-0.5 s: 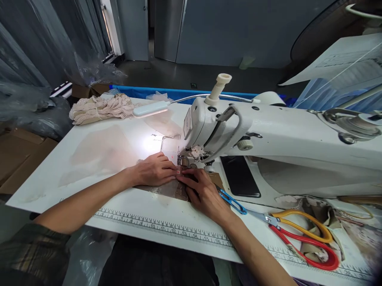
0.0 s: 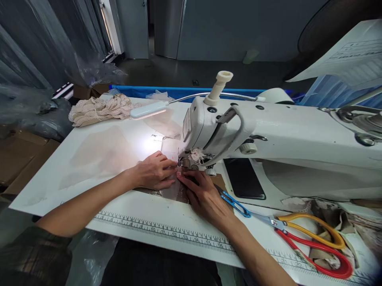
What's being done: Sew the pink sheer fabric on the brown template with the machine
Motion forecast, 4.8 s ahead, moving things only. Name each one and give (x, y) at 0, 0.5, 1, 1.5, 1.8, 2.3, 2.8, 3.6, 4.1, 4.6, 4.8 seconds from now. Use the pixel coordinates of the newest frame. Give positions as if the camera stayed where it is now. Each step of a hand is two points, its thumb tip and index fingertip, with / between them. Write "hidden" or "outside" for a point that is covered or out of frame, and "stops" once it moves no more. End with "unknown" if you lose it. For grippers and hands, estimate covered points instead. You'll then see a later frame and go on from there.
pink sheer fabric piece: (177, 173) (177, 168) (174, 163) (176, 175) (175, 177) (174, 178) (177, 178) (175, 176) (176, 177) (177, 174) (177, 172)
left hand: (175, 180)/(177, 172) (176, 172)/(175, 163) (168, 164)/(168, 160) (171, 182)/(169, 184) (171, 178)/(170, 182) (170, 184)/(170, 184) (172, 179)/(175, 181) (171, 186)/(170, 187) (171, 185)/(171, 189) (169, 190)/(171, 186) (169, 189)/(173, 183)
right hand: (190, 187)/(176, 176) (190, 187)/(176, 173) (203, 173)/(193, 171) (196, 181)/(184, 179) (180, 188)/(176, 186) (182, 188)/(177, 186) (187, 190)/(179, 188) (187, 180)/(176, 173) (188, 184)/(174, 179) (185, 183)/(176, 175) (185, 180)/(176, 172)

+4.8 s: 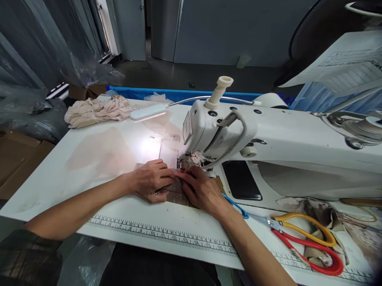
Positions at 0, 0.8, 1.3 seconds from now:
left hand: (168, 191)/(172, 185) (169, 187)/(176, 173) (171, 185)/(175, 167)

